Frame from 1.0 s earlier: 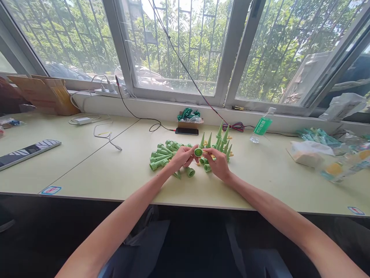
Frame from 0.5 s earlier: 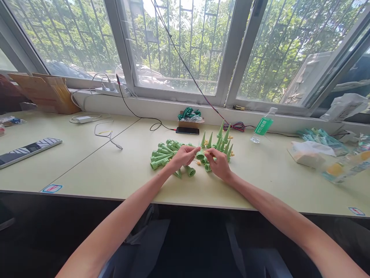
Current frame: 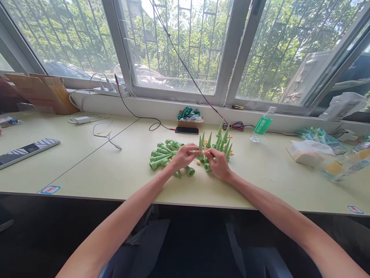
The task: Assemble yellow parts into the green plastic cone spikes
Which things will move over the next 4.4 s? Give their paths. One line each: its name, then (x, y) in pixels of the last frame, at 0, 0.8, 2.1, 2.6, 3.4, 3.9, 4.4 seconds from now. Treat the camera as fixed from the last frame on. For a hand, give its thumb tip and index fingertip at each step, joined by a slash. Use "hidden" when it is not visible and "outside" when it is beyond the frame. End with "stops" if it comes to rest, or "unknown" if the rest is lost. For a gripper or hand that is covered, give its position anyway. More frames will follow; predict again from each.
left hand: (203, 152)/(200, 157) (200, 145)/(198, 161) (204, 156)/(202, 151) (203, 153)/(200, 149) (197, 143)/(196, 157) (201, 149)/(198, 154) (203, 153)/(203, 145)

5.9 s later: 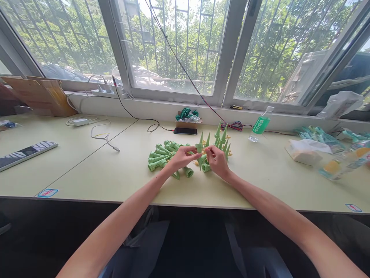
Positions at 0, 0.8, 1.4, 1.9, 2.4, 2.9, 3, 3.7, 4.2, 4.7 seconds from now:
left hand: (203, 156)/(195, 158) (201, 153)/(196, 152) (197, 143)/(197, 160) (201, 150)/(195, 158) (202, 152)/(201, 149) (197, 144)/(198, 161) (198, 144)/(198, 161) (202, 151)/(196, 160) (202, 154)/(197, 154) (202, 153)/(200, 147)

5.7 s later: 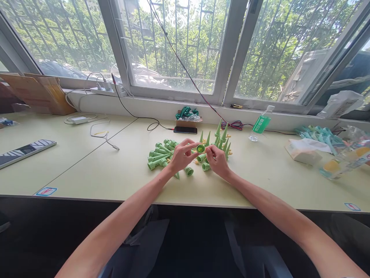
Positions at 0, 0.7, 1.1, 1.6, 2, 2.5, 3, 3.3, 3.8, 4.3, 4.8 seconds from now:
left hand: (201, 153)/(202, 145) (198, 144)/(197, 157) (202, 151)/(195, 158) (202, 154)/(202, 151) (202, 152)/(200, 148) (201, 145)/(199, 159) (203, 151)/(196, 159) (204, 151)/(196, 159) (201, 149)/(197, 155) (200, 148)/(197, 157) (203, 151)/(198, 156)

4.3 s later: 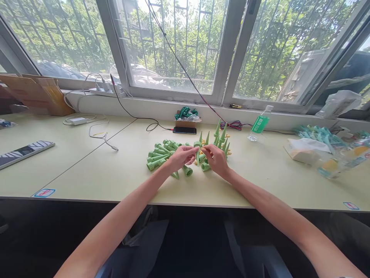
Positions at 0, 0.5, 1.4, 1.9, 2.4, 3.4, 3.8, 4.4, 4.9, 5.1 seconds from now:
left hand: (199, 148)/(196, 157) (202, 152)/(197, 157) (202, 153)/(203, 146) (197, 146)/(193, 160) (200, 145)/(195, 157) (197, 143)/(197, 156) (201, 147)/(198, 159) (205, 156)/(200, 150) (203, 154)/(202, 148) (203, 154)/(203, 148)
right hand: (204, 149)/(202, 152) (205, 149)/(205, 155) (207, 148)/(209, 157) (207, 147)/(207, 153) (204, 149)/(204, 153) (207, 147)/(206, 151) (205, 149)/(204, 153) (206, 149)/(208, 157) stops

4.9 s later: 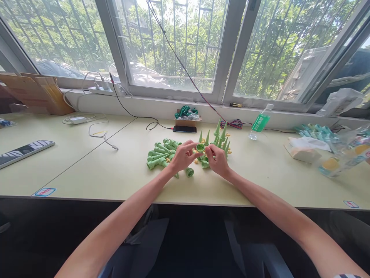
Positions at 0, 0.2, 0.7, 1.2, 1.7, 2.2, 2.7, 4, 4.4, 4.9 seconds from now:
left hand: (204, 153)/(202, 147) (203, 153)/(203, 147) (200, 152)/(204, 145) (196, 141)/(196, 153) (202, 151)/(196, 157) (203, 153)/(202, 149) (199, 144)/(198, 157) (204, 154)/(198, 156) (203, 150)/(199, 157) (204, 154)/(203, 160)

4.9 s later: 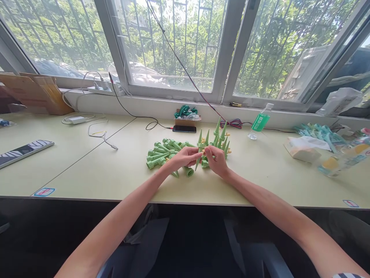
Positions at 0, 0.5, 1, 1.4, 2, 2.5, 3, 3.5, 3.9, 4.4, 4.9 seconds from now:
left hand: (204, 153)/(203, 160) (203, 152)/(201, 161) (202, 154)/(200, 161) (202, 153)/(200, 160) (202, 152)/(199, 160) (201, 150)/(197, 162) (201, 152)/(199, 161) (201, 152)/(200, 160) (201, 152)/(201, 161) (201, 148)/(197, 159) (203, 153)/(195, 156)

